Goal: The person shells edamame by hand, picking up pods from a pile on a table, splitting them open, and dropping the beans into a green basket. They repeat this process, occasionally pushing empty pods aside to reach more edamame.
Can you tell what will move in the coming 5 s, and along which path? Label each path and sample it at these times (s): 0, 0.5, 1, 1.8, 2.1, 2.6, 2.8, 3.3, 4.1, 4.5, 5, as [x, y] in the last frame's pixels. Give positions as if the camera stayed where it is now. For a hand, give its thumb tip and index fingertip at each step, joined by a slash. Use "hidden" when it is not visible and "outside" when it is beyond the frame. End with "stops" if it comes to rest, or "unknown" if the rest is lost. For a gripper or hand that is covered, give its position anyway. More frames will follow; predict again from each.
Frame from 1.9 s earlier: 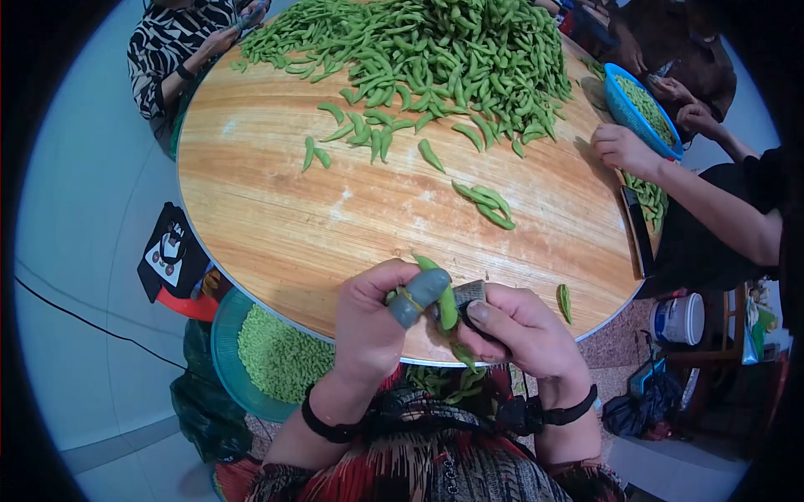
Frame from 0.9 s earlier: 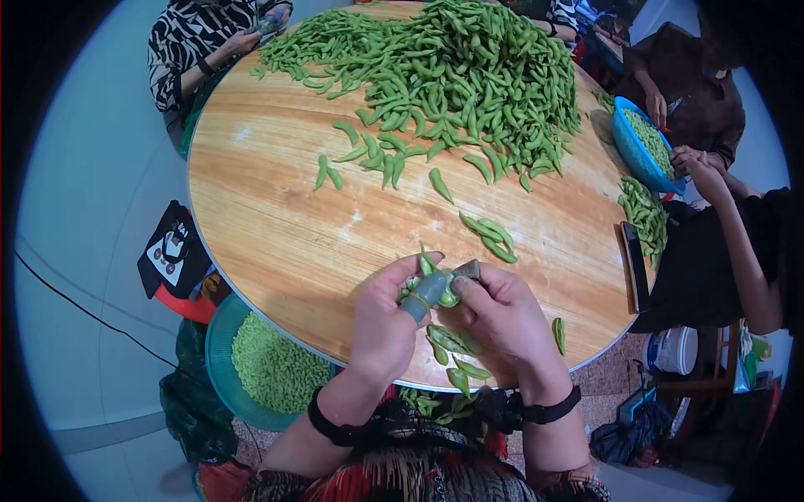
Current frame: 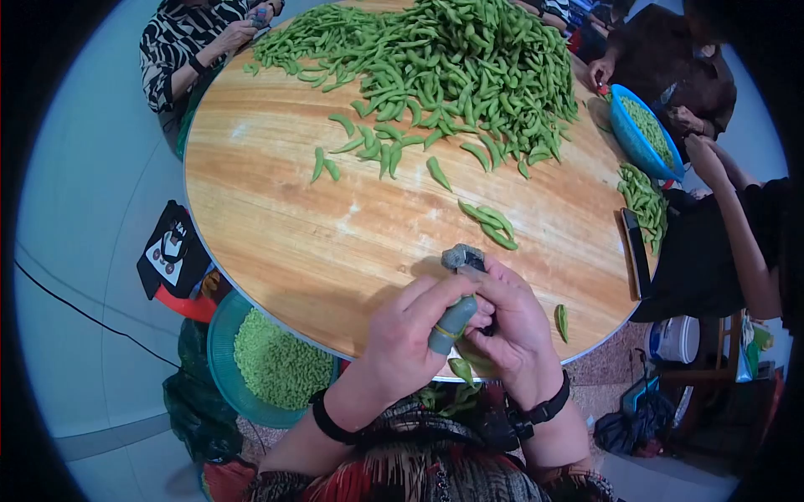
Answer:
green edamame pod: [499, 238] [499, 238] [451, 267] [443, 288] [451, 311] [446, 271] [448, 268] [466, 284] hidden hidden hidden
green edamame pod: [499, 220] [499, 220] [499, 220] [499, 220] [499, 220] [499, 220] [499, 220] [499, 220] [499, 220] [490, 235] [439, 295]
left hand: [457, 311]/[473, 285] [235, 322]/[232, 307] [373, 328]/[376, 287] [433, 300]/[433, 288] [440, 306]/[447, 310] [458, 282]/[450, 260] [448, 275]/[452, 253] [443, 306]/[466, 248] [427, 303]/[427, 284] [449, 302]/[460, 259] [429, 288]/[437, 273]
right hand: [469, 271]/[459, 262] [482, 293]/[487, 286] [466, 293]/[467, 289] [476, 303]/[457, 316] [469, 323]/[451, 333] [474, 289]/[476, 294] [468, 289]/[475, 291] [477, 266]/[471, 249] [502, 303]/[492, 296] [503, 248]/[520, 241] [470, 292]/[452, 303]

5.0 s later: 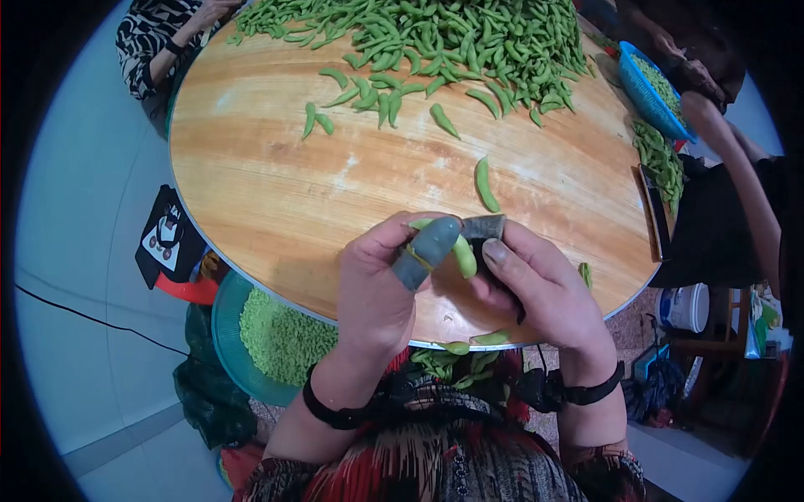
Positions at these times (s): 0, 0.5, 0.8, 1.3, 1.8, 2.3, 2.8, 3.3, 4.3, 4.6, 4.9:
green edamame pod: [457, 248] [465, 277] [438, 224] [432, 213] [456, 253] [458, 250] [441, 209] [457, 236] [527, 331] stops
green edamame pod: [484, 186] [484, 186] [484, 186] [484, 186] [484, 186] [484, 186] [484, 186] [484, 186] [454, 245] [454, 247] [467, 267]
left hand: [443, 242]/[452, 224] [462, 256]/[464, 249] [470, 245]/[472, 230] [424, 235]/[423, 192] [444, 257]/[457, 208] [426, 218]/[435, 190] [457, 231]/[456, 212] [472, 273]/[471, 238] [431, 238]/[449, 218] [462, 251]/[467, 237] [462, 262]/[467, 257]
right hand: [492, 245]/[470, 260] [483, 270]/[471, 297] [469, 254]/[465, 269] [447, 256]/[461, 257] [476, 250]/[493, 252] [489, 262]/[495, 254] [493, 254]/[487, 280] [500, 257]/[485, 278] [491, 246]/[489, 272] [492, 261]/[488, 295] [496, 270]/[496, 304]

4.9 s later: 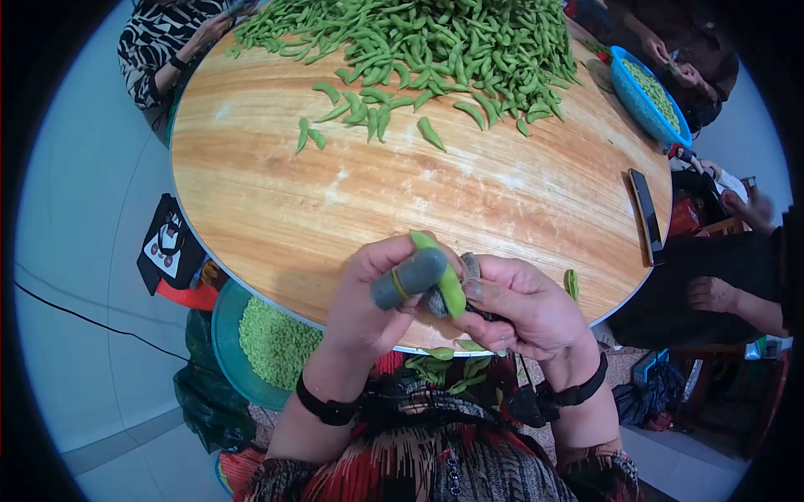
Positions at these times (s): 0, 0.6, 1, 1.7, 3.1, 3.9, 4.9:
green edamame pod: [445, 276] [433, 229] [462, 243] [434, 289] hidden hidden hidden
bunch of edamame pods: hidden hidden hidden hidden [444, 149] [443, 187] [443, 187]
green edamame pod: hidden hidden hidden hidden hidden [496, 231] [492, 274]
left hand: [436, 271]/[442, 267] [431, 231]/[433, 198] [450, 263]/[455, 204] [415, 311]/[412, 282] [421, 196]/[434, 142] [487, 251]/[492, 227] [490, 266]/[492, 253]
right hand: [470, 278]/[470, 311] [452, 239]/[447, 258] [472, 214]/[464, 206] [431, 252]/[422, 241] [475, 130]/[466, 116] [514, 265]/[531, 261] [512, 266]/[494, 277]

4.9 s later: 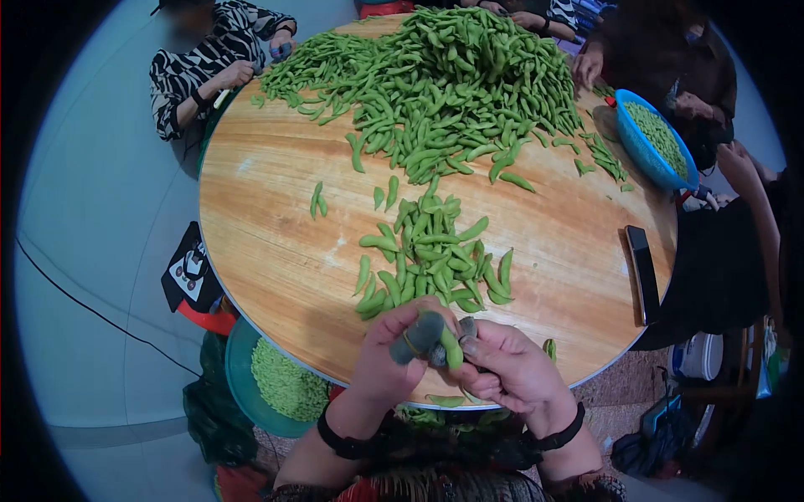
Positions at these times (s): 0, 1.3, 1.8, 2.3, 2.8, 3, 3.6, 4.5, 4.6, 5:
green edamame pod: hidden hidden hidden [430, 331] [423, 336] [419, 366] [446, 325] hidden hidden hidden
green edamame pod: hidden hidden hidden hidden hidden hidden hidden [462, 312] [484, 326] [443, 363]
left hand: [450, 338]/[452, 326] [420, 345]/[431, 282] [423, 352]/[448, 340] [444, 342]/[457, 315] [439, 346]/[444, 331] [441, 380]/[450, 366] [439, 364]/[437, 333] [451, 420]/[472, 412] [455, 420]/[479, 396] [435, 374]/[438, 340]
right hand: [468, 339]/[451, 348] [456, 338]/[478, 341] [463, 363]/[487, 361] [468, 340]/[459, 340] [455, 349]/[452, 372] [465, 368]/[445, 372] [459, 352]/[458, 368] [493, 331]/[504, 331] [495, 336]/[493, 330] [464, 369]/[454, 387]

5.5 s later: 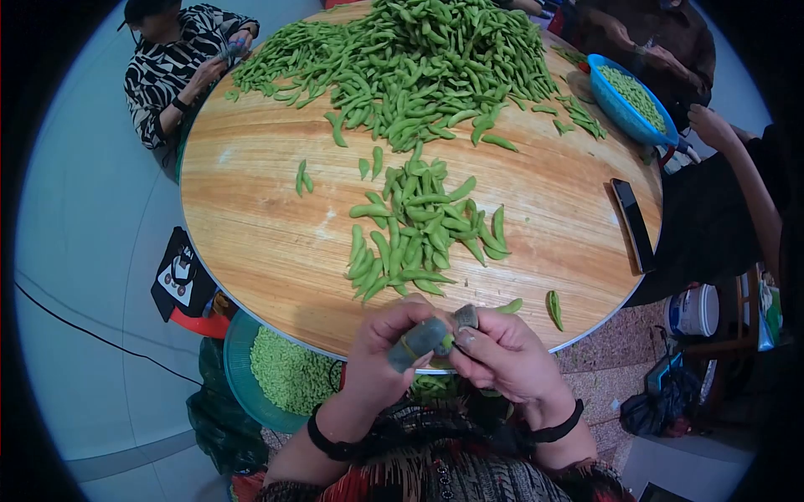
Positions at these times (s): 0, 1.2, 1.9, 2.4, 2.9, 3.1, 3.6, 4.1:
green edamame pod: [427, 275] [439, 277] [427, 281] [444, 297] [449, 275] [454, 269] [461, 297] [455, 318]
left hand: [438, 346]/[440, 319] [418, 313]/[429, 273] [413, 285]/[427, 278] [427, 301]/[441, 288] [449, 292]/[440, 244] [448, 291]/[452, 241] [455, 311]/[465, 251] [452, 319]/[449, 291]
right hand: [460, 331]/[456, 352] [462, 290]/[475, 284] [462, 306]/[456, 334] [464, 309]/[455, 328] [470, 282]/[461, 303] [483, 267]/[478, 271] [478, 291]/[471, 285] [469, 291]/[461, 291]

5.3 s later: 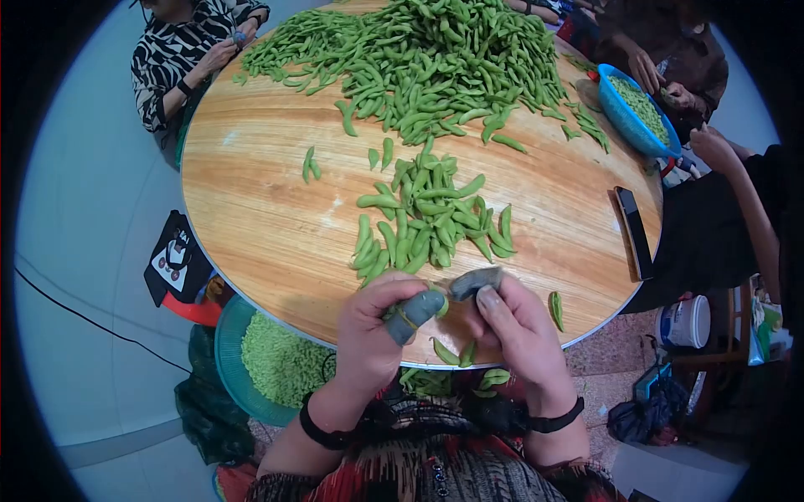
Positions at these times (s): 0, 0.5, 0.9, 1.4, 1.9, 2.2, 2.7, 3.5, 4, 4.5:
green edamame pod: [438, 305] [443, 329] [435, 301] hidden hidden hidden hidden hidden hidden hidden
green edamame pod: hidden hidden hidden [466, 283] [454, 311] [443, 292] hidden hidden hidden hidden
green edamame pod: hidden hidden hidden hidden hidden hidden [495, 238] [502, 240] [454, 290] [454, 314]
left hand: [433, 316]/[437, 291] [433, 328]/[434, 300] [420, 314]/[424, 289] [437, 307]/[447, 271] [445, 306]/[446, 283] [466, 313]/[467, 296] [471, 338]/[490, 318] [455, 322]/[472, 294] [449, 307]/[458, 286] [445, 325]/[455, 309]
right hand: [478, 295]/[464, 309] [461, 315]/[455, 335] [450, 301]/[451, 319] [476, 291]/[469, 293] [472, 315]/[461, 334] [467, 301]/[460, 318] [511, 255]/[525, 252] [517, 259]/[528, 263] [495, 303]/[483, 320] [479, 317]/[467, 334]

